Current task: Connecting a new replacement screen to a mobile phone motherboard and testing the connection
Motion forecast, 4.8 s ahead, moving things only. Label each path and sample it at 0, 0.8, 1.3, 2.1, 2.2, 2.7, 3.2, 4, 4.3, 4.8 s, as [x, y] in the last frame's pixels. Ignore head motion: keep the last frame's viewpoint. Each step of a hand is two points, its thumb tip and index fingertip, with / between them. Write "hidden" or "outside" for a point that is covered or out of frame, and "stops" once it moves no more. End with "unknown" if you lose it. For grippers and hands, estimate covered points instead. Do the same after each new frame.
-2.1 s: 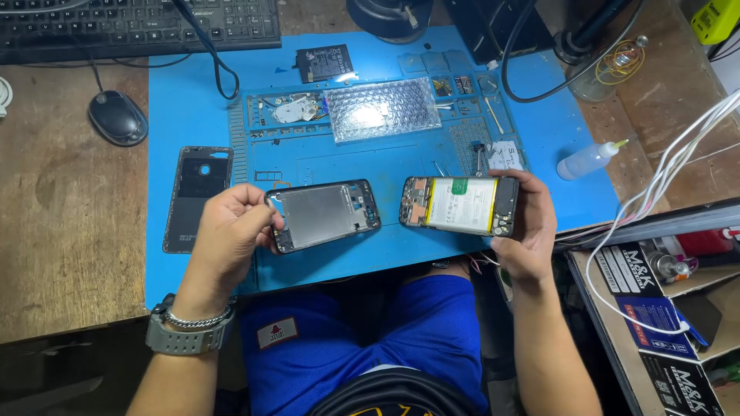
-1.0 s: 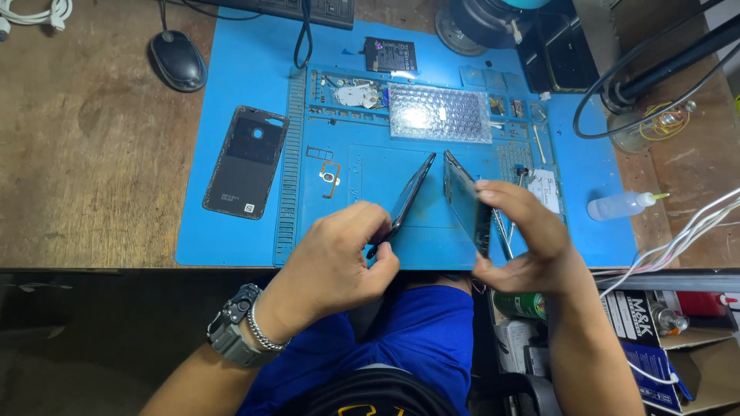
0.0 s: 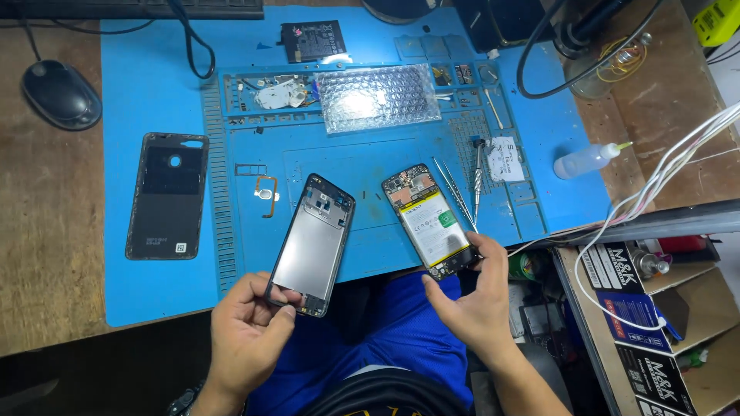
black phone midframe with silver plate: [312, 245] [310, 241] [310, 241] [329, 248] [327, 248] [328, 247] [329, 248] [320, 260] [334, 251] [362, 153]
open phone body with battery and motherboard: [430, 222] [430, 238] stops
left hand: [291, 308]/[283, 303] [283, 303]/[277, 297] [286, 301]/[283, 295] [310, 310]/[320, 312] [309, 311]/[320, 311] [307, 311]/[317, 313] [306, 312]/[315, 314] [282, 306]/[292, 324] [278, 289]/[287, 306] [297, 138]/[299, 153]
right hand: [428, 279]/[470, 234] [425, 196]/[424, 197] [389, 192]/[381, 188] [345, 235]/[347, 235] [341, 236]/[336, 239] [371, 196]/[354, 190] [369, 200]/[366, 191] [341, 210]/[335, 212] [372, 197]/[363, 196] [419, 138]/[413, 145]

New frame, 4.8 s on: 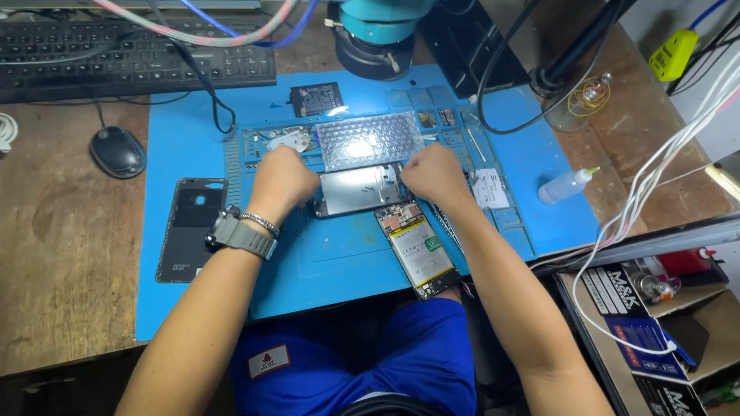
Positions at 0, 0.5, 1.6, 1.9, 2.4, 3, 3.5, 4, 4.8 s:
open phone body with battery and motherboard: [416, 247] [416, 247] [401, 250] [387, 249] [378, 257] stops
bubble wrap sleeve: [370, 140] [370, 140] [370, 140] [370, 140] [370, 140] [370, 140] [370, 140] [370, 140] [398, 146]
silver tweezers: [449, 229] [449, 229] [507, 197] [507, 204] [509, 225] stops
precision screwdriver: [465, 201] [465, 201] [465, 201] [472, 197] [439, 265] [474, 226] stops
left hand: [302, 178]/[303, 191] [307, 158]/[313, 167] [392, 282]/[387, 232] [376, 283]/[373, 225] [410, 261]/[416, 238] [323, 289]/[322, 279] [317, 289]/[314, 278] [333, 287]/[328, 252] [324, 294]/[294, 228]
right hand: [411, 174]/[407, 180] [408, 167]/[405, 168] [507, 211]/[511, 213] [467, 211]/[479, 204] [434, 265]/[430, 262] [422, 328]/[414, 317] [430, 320]/[435, 295] [420, 204]/[406, 189] [415, 191]/[408, 132]

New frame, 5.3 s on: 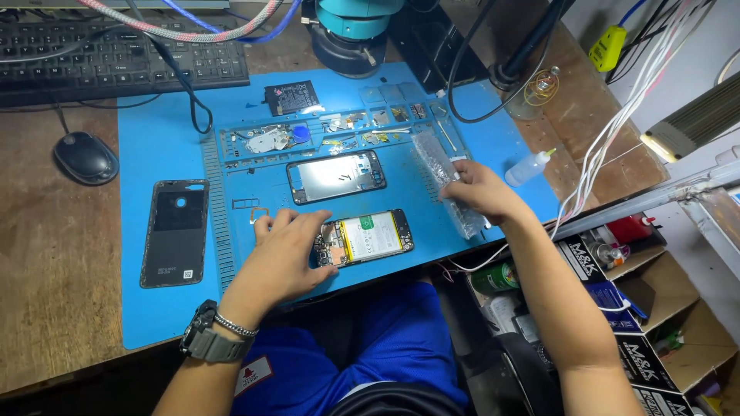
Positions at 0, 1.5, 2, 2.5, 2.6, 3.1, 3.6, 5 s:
bubble wrap sleeve: [446, 183] [433, 181] [426, 187] [401, 181] [389, 185] [445, 156] [442, 195] [403, 235]
replacement phone screen with flex cable: hidden hidden hidden hidden hidden [357, 227] [271, 239] [398, 219]
left hand: [327, 272]/[329, 216] [310, 293]/[291, 228] [312, 291]/[296, 233] [337, 234]/[358, 225] [340, 232]/[358, 220] [324, 248]/[325, 228] [218, 256]/[207, 229] [317, 237]/[317, 217]
right hand: [445, 193]/[443, 177] [431, 198]/[448, 163] [421, 213]/[439, 171] [403, 208]/[381, 149] [393, 217]/[375, 151] [474, 160]/[441, 92] [468, 197]/[471, 196] [402, 266]/[391, 172]

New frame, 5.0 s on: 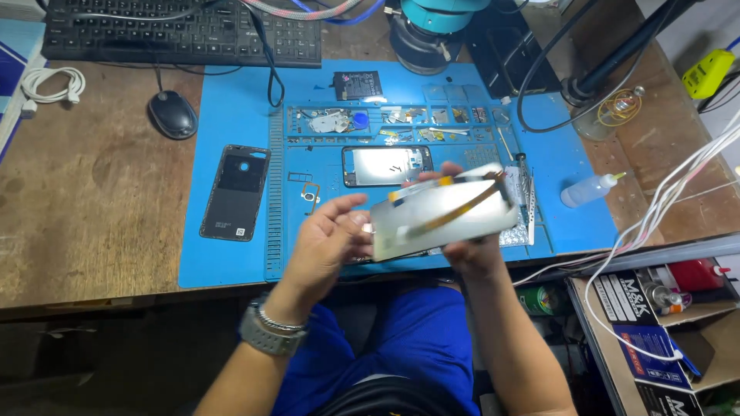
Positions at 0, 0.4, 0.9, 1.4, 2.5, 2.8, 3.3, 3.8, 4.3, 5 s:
replacement phone screen with flex cable: [444, 213] [499, 195] [483, 198] [482, 201] stops
left hand: [362, 217]/[364, 199] [341, 268]/[347, 240] [341, 248]/[342, 246] [359, 241]/[347, 238] [361, 256]/[367, 241] [345, 266]/[365, 239] [349, 224]/[338, 228] [350, 230]/[344, 229] [351, 222]/[343, 222] [352, 223]/[344, 220]
right hand: [441, 258]/[446, 165] [525, 180]/[504, 159] [495, 183]/[478, 164] [489, 187]/[475, 167] [485, 190]/[475, 169] stops

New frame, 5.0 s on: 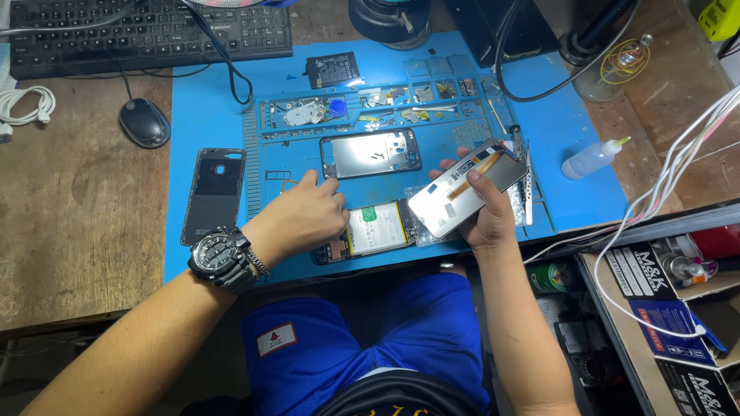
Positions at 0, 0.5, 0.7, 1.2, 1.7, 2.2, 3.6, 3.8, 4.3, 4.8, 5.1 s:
replacement phone screen with flex cable: [468, 190] [468, 189] [470, 186] [422, 159] [409, 182] [432, 208] [447, 215] [444, 215] [440, 213] [467, 208] [467, 208]
left hand: [334, 219]/[325, 216] [334, 210]/[327, 213] [334, 208]/[326, 213] [334, 270]/[326, 217] [336, 268]/[332, 204] [328, 228]/[340, 217] [336, 237]/[338, 215] [339, 237]/[340, 212] [336, 231]/[338, 220] [318, 243]/[320, 235] [314, 253]/[315, 246]
right hand: [466, 175]/[460, 151] [466, 175]/[459, 151] [466, 172]/[458, 149] [403, 184]/[399, 152] [391, 212]/[374, 167] [432, 243]/[414, 180] [446, 248]/[434, 190] [444, 245]/[429, 187] [446, 238]/[421, 190] [366, 233]/[352, 229] [360, 235]/[356, 230]

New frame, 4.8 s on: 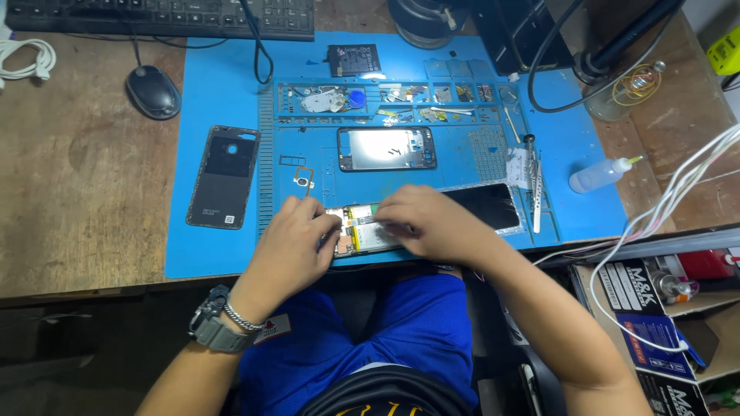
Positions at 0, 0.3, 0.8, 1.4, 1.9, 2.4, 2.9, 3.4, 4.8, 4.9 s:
left hand: [334, 234]/[336, 227] [331, 244]/[331, 237] [343, 258]/[351, 235] [336, 269]/[344, 246] [334, 270]/[345, 248] [334, 269]/[344, 245] [333, 270]/[343, 247] [327, 265]/[338, 241] [334, 269]/[341, 250] [334, 269]/[341, 249]
right hand: [385, 228]/[372, 223] [375, 230]/[371, 224] [369, 229]/[358, 227] [364, 238]/[349, 238] [366, 241]/[350, 239] [368, 239]/[347, 237] [369, 237]/[346, 236] [365, 240]/[356, 237] [360, 235]/[348, 236] [366, 237]/[347, 235]

